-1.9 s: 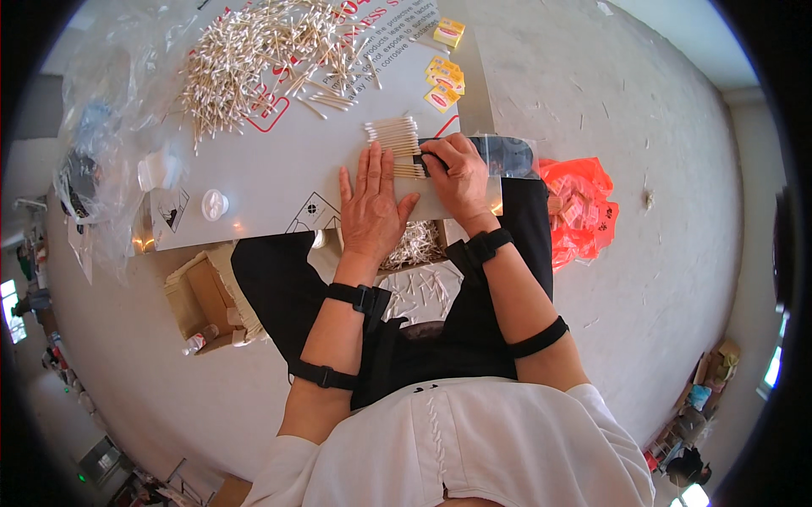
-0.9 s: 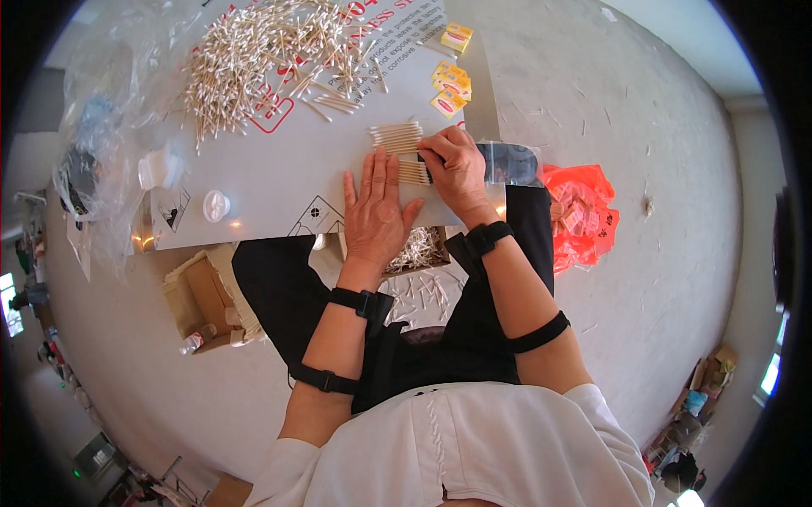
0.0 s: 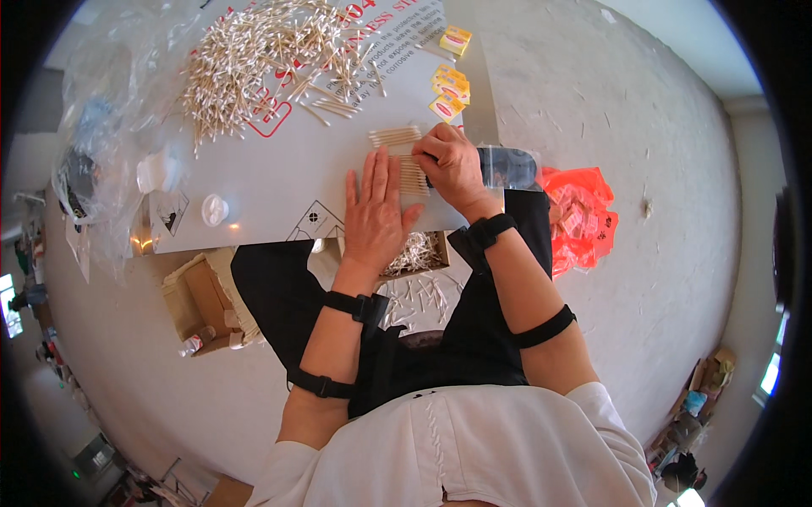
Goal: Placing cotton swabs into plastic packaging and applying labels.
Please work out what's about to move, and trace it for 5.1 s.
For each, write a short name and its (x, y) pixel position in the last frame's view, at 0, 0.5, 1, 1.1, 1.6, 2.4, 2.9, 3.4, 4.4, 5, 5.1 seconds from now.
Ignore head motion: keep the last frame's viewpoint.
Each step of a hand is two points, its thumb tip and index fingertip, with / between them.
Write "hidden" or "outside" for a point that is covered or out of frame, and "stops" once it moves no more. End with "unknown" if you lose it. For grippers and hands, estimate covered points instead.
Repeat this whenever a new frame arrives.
row of cotton swabs: (405, 175) (405, 179) (405, 176) (406, 175) (415, 172) (451, 167) (462, 167) (470, 163) (479, 166) (478, 168) (469, 169)
small clear plastic bag: (511, 169) (511, 169) (511, 169) (511, 169) (511, 169) (509, 169) (518, 172) (511, 169) (497, 164) stops
left hand: (417, 205)/(393, 158) (415, 206)/(397, 160) (421, 205)/(396, 158) (420, 205)/(396, 157) (427, 208)/(405, 156) (463, 204)/(448, 150) (470, 206)/(457, 151) (486, 201)/(470, 146) (470, 151)/(450, 120) (455, 148)/(436, 117) (419, 138)/(408, 117)
right hand: (418, 155)/(418, 154) (421, 190)/(424, 155) (425, 190)/(421, 158) (425, 189)/(421, 157) (431, 188)/(428, 156) (483, 187)/(490, 169) (482, 165)/(485, 164) (485, 162)/(491, 162) (497, 154)/(493, 155) stops

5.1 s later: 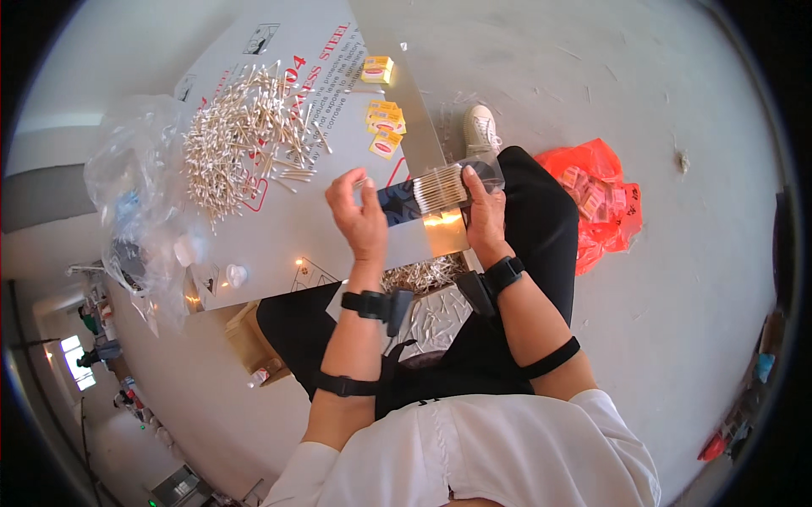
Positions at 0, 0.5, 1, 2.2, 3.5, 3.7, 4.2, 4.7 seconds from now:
yellow paper label: (384, 146) (384, 139) (412, 195) (438, 188) stops
small clear plastic bag: (477, 176) (474, 178) (471, 177) (457, 185) (455, 183) (451, 185) (456, 184) (460, 183)
left hand: (371, 180)/(356, 164) (382, 152)/(365, 145) (404, 187)/(400, 186) (435, 222)/(399, 180) (446, 214)/(401, 175) (447, 214)/(401, 175) (447, 229)/(399, 191) (457, 230)/(417, 188)
right hand: (467, 171)/(466, 167) (469, 169)/(463, 170) (460, 168)/(456, 172) (470, 176)/(459, 178) (474, 156)/(467, 161) (460, 159)/(459, 163) (467, 179)/(475, 188) (467, 180)/(477, 192)

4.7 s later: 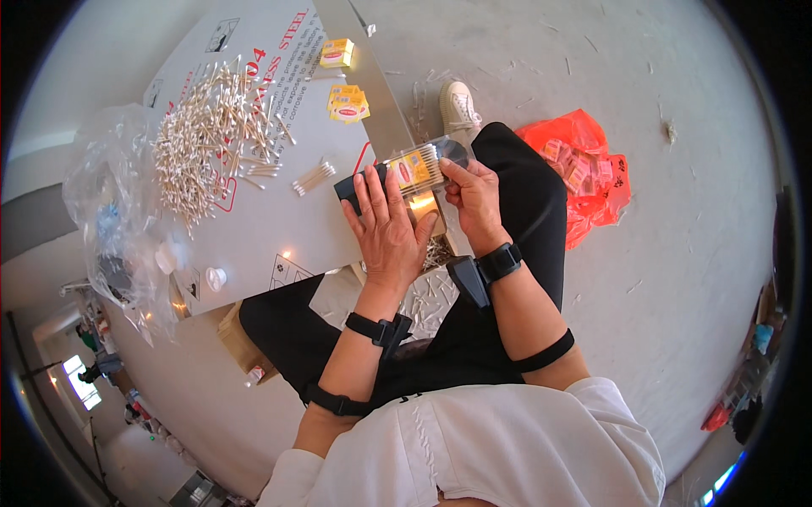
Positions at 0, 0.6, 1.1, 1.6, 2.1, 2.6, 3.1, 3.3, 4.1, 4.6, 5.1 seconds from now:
bunch of cotton swabs: (313, 177) (313, 177) (313, 177) (315, 181) (317, 197) (325, 193) (338, 190) (314, 202) (337, 209) stops
left hand: (433, 213)/(387, 172) (428, 212)/(389, 170) (276, 213)/(267, 199) (271, 183)/(267, 173) (312, 181)/(304, 179) (346, 200)/(305, 166) (361, 216)/(322, 175) (286, 207)/(266, 185) (293, 188)/(284, 176) (274, 159)/(266, 155) (274, 162)/(268, 141)
right hand: (440, 160)/(452, 172) (443, 158)/(444, 160) (372, 193)/(371, 179) (348, 181)/(334, 163) (339, 193)/(336, 187) (352, 177)/(352, 169) (346, 168)/(338, 154) (342, 158)/(333, 144) (362, 169)/(352, 156) (349, 180)/(343, 172) (351, 179)/(345, 170)

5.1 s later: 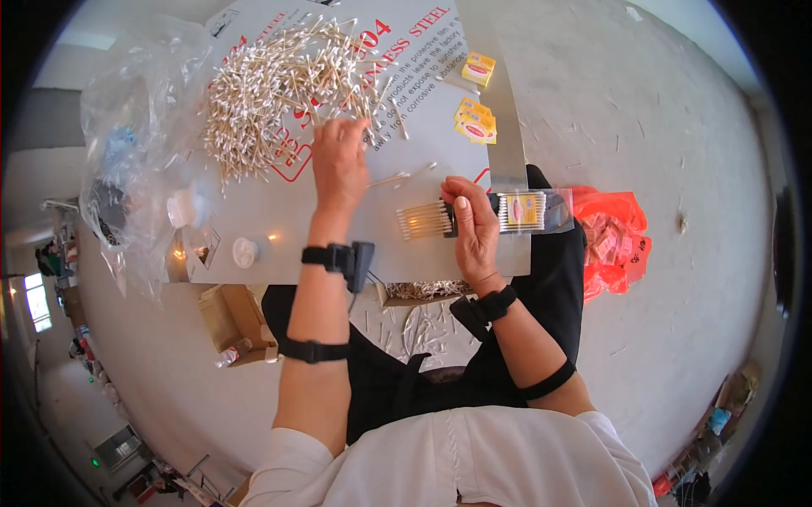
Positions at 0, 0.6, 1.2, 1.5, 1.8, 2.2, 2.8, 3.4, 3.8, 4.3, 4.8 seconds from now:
left hand: (362, 146)/(369, 122) (398, 155)/(392, 150) (371, 164)/(367, 159) (400, 189)/(399, 187) (405, 178)/(405, 176) (363, 212)/(361, 205) (375, 191)/(370, 190) (355, 187)/(354, 176) (387, 179)/(384, 174) (384, 192)/(380, 185) (426, 222)/(402, 177)
right hand: (460, 197)/(449, 184) (458, 196)/(448, 182) (457, 196)/(452, 185) (458, 196)/(456, 177) (444, 189)/(437, 166) (451, 191)/(449, 170) (443, 194)/(447, 191) (443, 199)/(445, 198) (440, 202)/(443, 199) (439, 201)/(443, 198) (456, 188)/(454, 181)

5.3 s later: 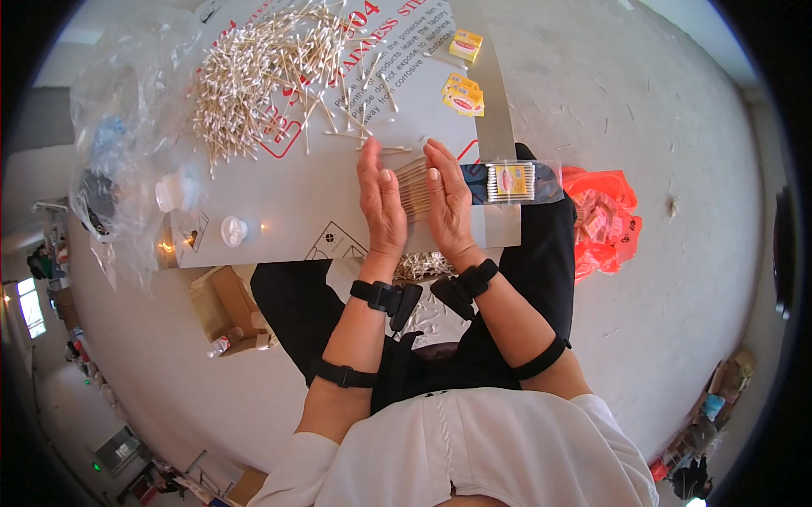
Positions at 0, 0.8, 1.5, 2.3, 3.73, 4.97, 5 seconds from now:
left hand: (387, 171)/(373, 141) (422, 216)/(404, 166) (394, 198)/(379, 171) (416, 216)/(397, 174) (389, 239)/(390, 231) (388, 189)/(365, 152) (381, 185)/(361, 150)
right hand: (431, 170)/(428, 148) (451, 151)/(440, 138) (446, 166)/(444, 148) (434, 193)/(442, 191) (444, 209)/(454, 199) (450, 171)/(454, 149) (452, 164)/(454, 141)

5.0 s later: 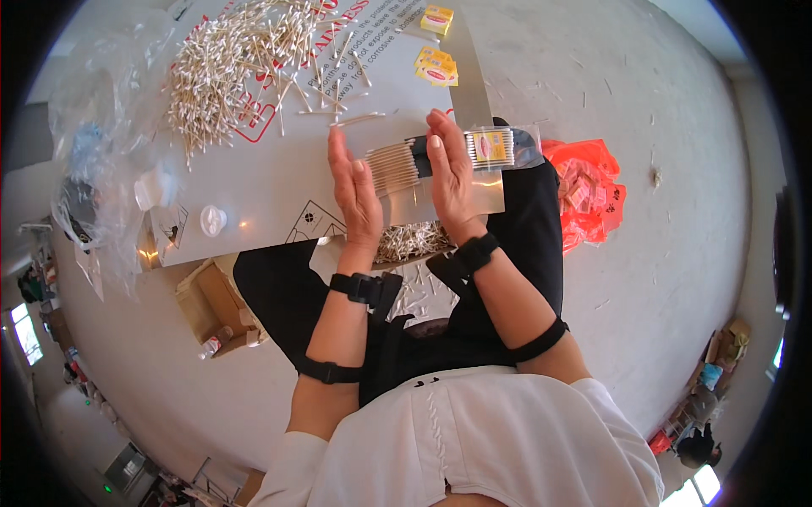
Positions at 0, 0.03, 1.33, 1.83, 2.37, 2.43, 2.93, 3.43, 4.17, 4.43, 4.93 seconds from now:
bunch of cotton swabs: (392, 166) (393, 167) (406, 164) stops
left hand: (365, 162)/(341, 129) (357, 158)/(336, 128) (423, 194)/(392, 143) unknown
right hand: (427, 142)/(430, 121) (429, 135)/(429, 113) (434, 150)/(429, 137) (434, 179)/(434, 177) (432, 179)/(433, 178) (431, 176)/(432, 175) (429, 172)/(427, 164) (426, 172)/(425, 164) (424, 164)/(423, 154) (423, 153)/(421, 145) (410, 133)/(414, 130)

